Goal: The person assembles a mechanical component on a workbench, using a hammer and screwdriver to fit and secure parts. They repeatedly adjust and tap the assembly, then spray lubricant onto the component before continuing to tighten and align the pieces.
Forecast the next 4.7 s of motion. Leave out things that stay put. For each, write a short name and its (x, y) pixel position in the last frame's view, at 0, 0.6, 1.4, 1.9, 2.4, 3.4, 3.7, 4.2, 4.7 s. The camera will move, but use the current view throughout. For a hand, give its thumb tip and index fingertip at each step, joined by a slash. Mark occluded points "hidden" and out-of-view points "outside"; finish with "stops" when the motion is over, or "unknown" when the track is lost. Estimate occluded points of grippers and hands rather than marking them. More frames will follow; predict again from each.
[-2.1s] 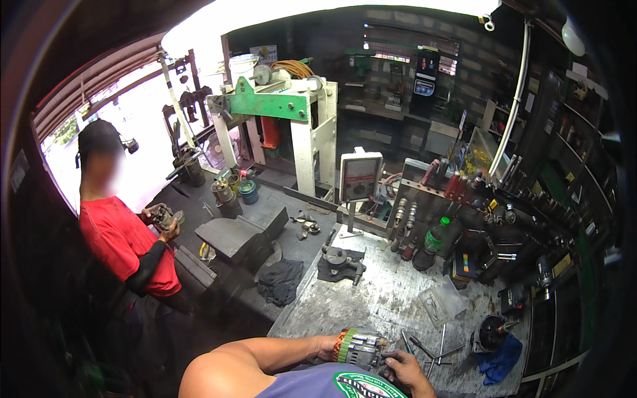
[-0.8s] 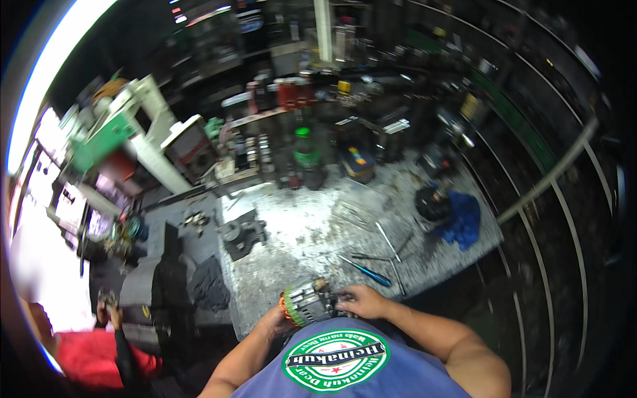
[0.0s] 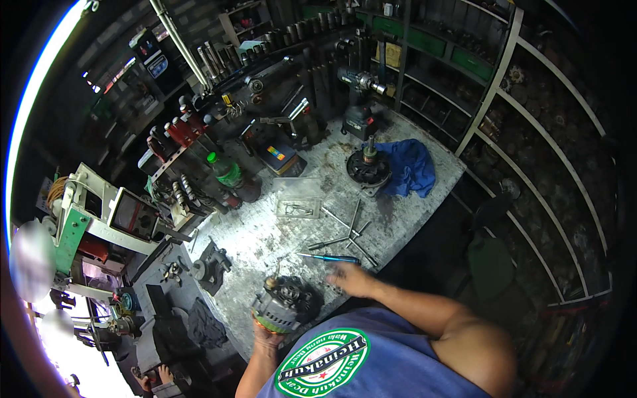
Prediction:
silver alternator housing with stator: (285, 304) (267, 345) (247, 355) (238, 360) (268, 346) (286, 329) (251, 315) (253, 287) (260, 282)
black alternator rotor with shaft and end cover: (368, 166) (367, 169) (293, 268) (281, 280) stops
left hand: (255, 302)/(276, 291) (245, 358)/(252, 335) (230, 366)/(238, 341) (218, 366)/(236, 342) (244, 342)/(262, 317) (262, 327)/(234, 296) (276, 359)/(219, 294) (278, 318)/(232, 279) (282, 313)/(238, 276)
right hand: (328, 275)/(331, 264) (358, 156)/(366, 149) (283, 261)/(286, 251) (267, 285)/(264, 270) (303, 319)/(281, 333) (325, 335)/(302, 286) (263, 310)/(259, 270) (258, 269)/(268, 245) (266, 264)/(276, 246)

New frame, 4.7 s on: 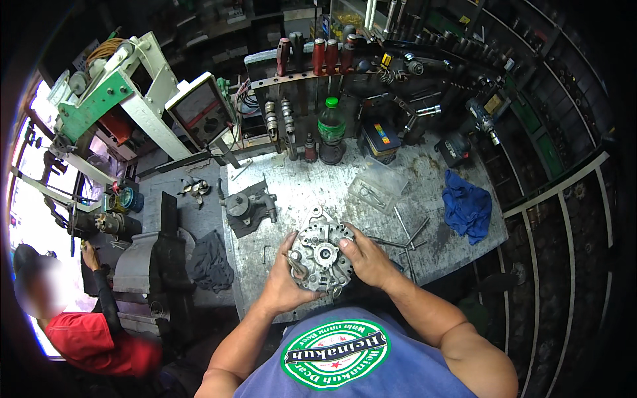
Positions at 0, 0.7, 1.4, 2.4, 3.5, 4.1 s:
silver alternator housing with stator: (321, 256) (322, 255) (325, 253) (325, 247) (308, 255) (291, 258)
claw hammer with blue handle: hidden hidden hidden hidden (515, 151) (492, 112)
left hand: (321, 293)/(289, 235) (324, 292)/(295, 238) (325, 288)/(296, 237) outside (301, 275)/(265, 257) (282, 284)/(250, 271)
right hand: (340, 240)/(346, 223) (338, 244)/(345, 230) (345, 241)/(350, 226) (303, 368)/(298, 358) (513, 141)/(515, 137) (491, 103)/(492, 105)

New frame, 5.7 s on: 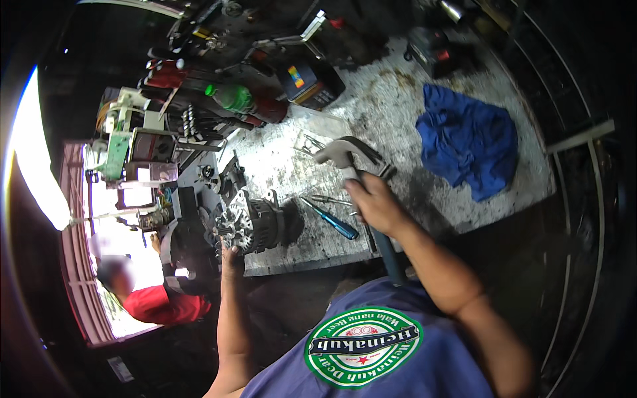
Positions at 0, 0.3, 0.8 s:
claw hammer with blue handle: (366, 204) (312, 224) (306, 232)
right hand: (356, 179)/(354, 188) (298, 196)/(300, 211) (296, 206)/(296, 222)

